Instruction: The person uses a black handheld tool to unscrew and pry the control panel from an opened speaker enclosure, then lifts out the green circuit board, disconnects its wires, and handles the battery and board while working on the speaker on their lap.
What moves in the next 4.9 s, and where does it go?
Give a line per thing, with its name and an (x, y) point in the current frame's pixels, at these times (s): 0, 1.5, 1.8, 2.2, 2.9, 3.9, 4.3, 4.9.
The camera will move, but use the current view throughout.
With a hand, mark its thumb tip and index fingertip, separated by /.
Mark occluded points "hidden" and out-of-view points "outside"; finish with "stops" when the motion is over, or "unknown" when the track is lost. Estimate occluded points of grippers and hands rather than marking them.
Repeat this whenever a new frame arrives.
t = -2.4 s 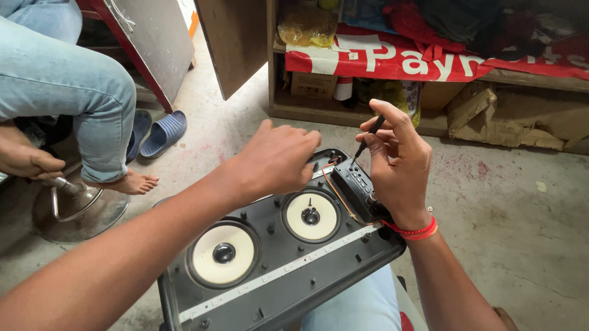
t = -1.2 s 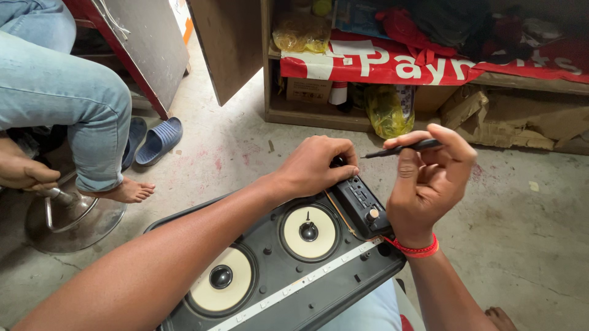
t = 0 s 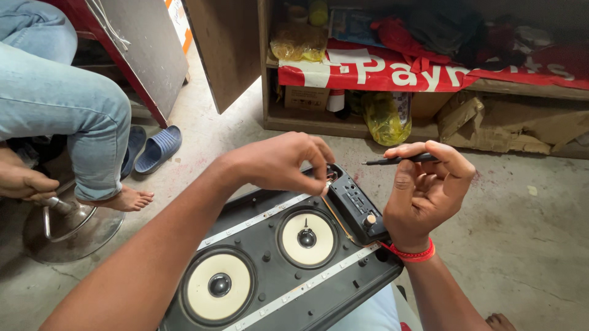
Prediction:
black screwdriver: (401, 160) hidden hidden hidden (419, 211) (430, 211) stops
control panel with green circuit board: (357, 204) (359, 203) (361, 205) (358, 202) (372, 197) (376, 199) stops
left hand: (320, 193)/(315, 192) (331, 199)/(342, 153) (333, 202)/(355, 175) (331, 199)/(353, 175) (340, 199)/(358, 152) (354, 183)/(366, 173) (351, 189)/(369, 175) (351, 183)/(371, 175)
right hand: (402, 159)/(428, 151) (373, 227)/(378, 215) (375, 232)/(374, 216) (371, 225)/(375, 217) (395, 208)/(391, 203) (408, 213)/(399, 203) (401, 216)/(398, 208) (402, 213)/(396, 207)

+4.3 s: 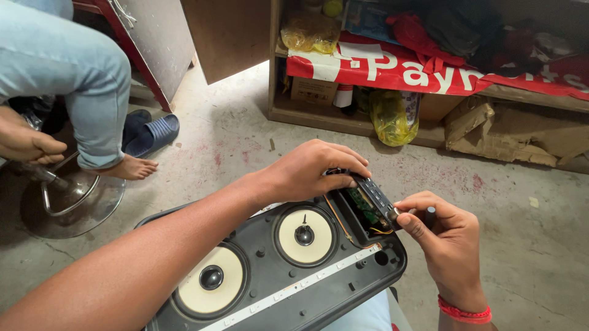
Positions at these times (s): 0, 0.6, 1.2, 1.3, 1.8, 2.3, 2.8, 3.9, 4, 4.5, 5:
black screwdriver: (429, 218) (429, 216) (438, 215) (441, 215) (441, 214) (448, 218) (437, 216) (426, 227) (424, 226) (434, 228) (431, 226)
left hand: (351, 186)/(370, 174) (351, 181)/(373, 174) (351, 181)/(373, 174) (351, 180)/(373, 173) (349, 180)/(373, 174) (349, 180)/(373, 173) (359, 179)/(371, 170) (355, 206)/(375, 176) (355, 205)/(375, 176) (358, 203)/(374, 176) (361, 201)/(374, 175)
right hand: (399, 217)/(396, 209) (400, 214)/(395, 207) (401, 214)/(403, 199) (403, 214)/(405, 199) (397, 221)/(407, 197) (413, 206)/(421, 192) (404, 208)/(401, 197) (394, 229)/(392, 216) (394, 230)/(393, 218) (395, 231)/(397, 210) (394, 224)/(395, 209)

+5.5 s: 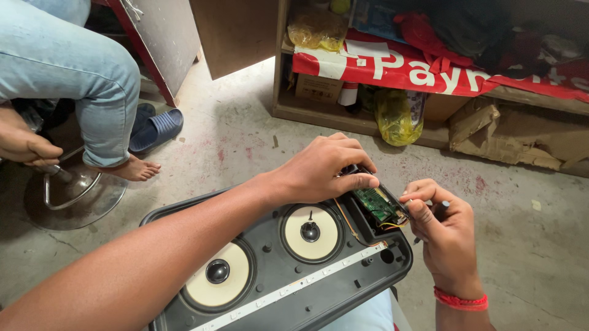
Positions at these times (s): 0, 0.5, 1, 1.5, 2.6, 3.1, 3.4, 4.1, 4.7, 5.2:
black screwdriver: (436, 214) (431, 213) (437, 214) (435, 214) (435, 216) (439, 217) (440, 216) (488, 264) (463, 252) (458, 263)
right hand: (414, 202)/(405, 203) (417, 192)/(406, 201) (417, 196)/(405, 195) (417, 196)/(406, 199) (415, 197)/(406, 202) (416, 199)/(404, 197) (415, 198)/(402, 187) (562, 260)/(481, 246) (434, 243)/(445, 241) (432, 233)/(445, 251)

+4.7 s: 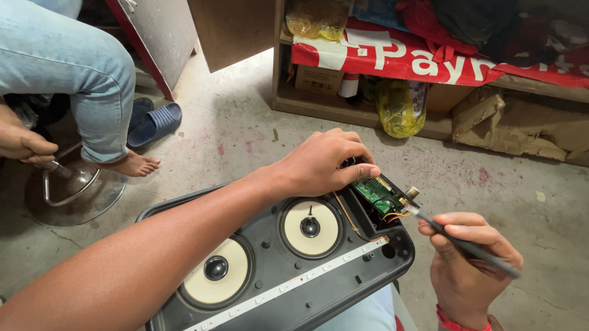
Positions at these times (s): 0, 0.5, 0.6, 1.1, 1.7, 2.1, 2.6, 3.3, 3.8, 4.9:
black screwdriver: (465, 244) (460, 255) (457, 254) (450, 249) (442, 248) (464, 253) (444, 195) (469, 231) (443, 245) (435, 244)
right hand: (436, 235)/(447, 233) (434, 225)/(447, 243) (432, 224)/(444, 242) (425, 222)/(437, 236) (418, 224)/(428, 230) (448, 228)/(447, 232) (416, 190)/(422, 178) (502, 229)/(457, 207) (438, 232)/(440, 241) (416, 231)/(426, 238)

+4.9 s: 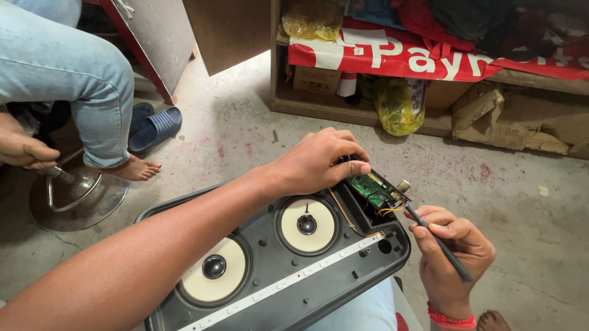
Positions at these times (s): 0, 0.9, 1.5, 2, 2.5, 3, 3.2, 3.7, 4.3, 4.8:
black screwdriver: (438, 242) (437, 241) (476, 224) (446, 192) (447, 194) (444, 196) (443, 196) (445, 198) (451, 202) (471, 211)
left hand: (368, 172)/(366, 164) (368, 170)/(368, 164) (370, 175)/(372, 167) (371, 175)/(373, 167) (370, 176)/(372, 167) (369, 175)/(371, 167) (370, 176)/(372, 167) (369, 177)/(371, 165) (371, 188)/(371, 164) (369, 186)/(363, 165)
right hand: (418, 229)/(429, 236) (420, 223)/(427, 235) (461, 201)/(452, 191) (421, 187)/(423, 173) (419, 188)/(420, 172) (423, 191)/(420, 173) (422, 192)/(420, 173) (421, 198)/(422, 174) (411, 200)/(426, 178) (444, 200)/(452, 184)

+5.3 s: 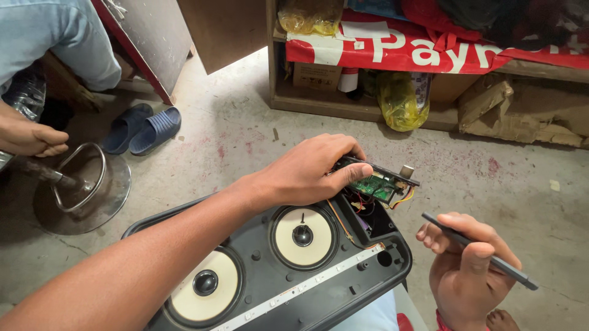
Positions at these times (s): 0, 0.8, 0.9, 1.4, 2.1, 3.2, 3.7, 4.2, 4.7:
black screwdriver: (480, 251) (458, 230) (456, 218) (463, 199) (468, 212) (483, 267) (562, 299) (446, 223) (404, 142)
control panel with green circuit board: (378, 179) (385, 182) (386, 181) (390, 176) (395, 185) (421, 239) (427, 248) (424, 231) (430, 236)
opened black speaker enclosure: (269, 259) (269, 259) (269, 259) (269, 259) (274, 267) (272, 293) (267, 302) (275, 296) (275, 296)
left hand: (370, 173)/(359, 164) (377, 171)/(337, 165) (375, 171)/(340, 163) (351, 197)/(358, 158) (357, 204)/(362, 163) (379, 264)/(389, 213) (391, 273)/(393, 221) (413, 301)/(443, 286) (412, 225)/(413, 201)
right hand: (489, 256)/(449, 224) (419, 218)/(437, 201) (414, 206)/(439, 186) (421, 187)/(438, 178) (427, 197)/(445, 189) (441, 262)/(470, 245) (486, 307)/(546, 258) (438, 238)/(439, 192) (437, 275)/(448, 258)

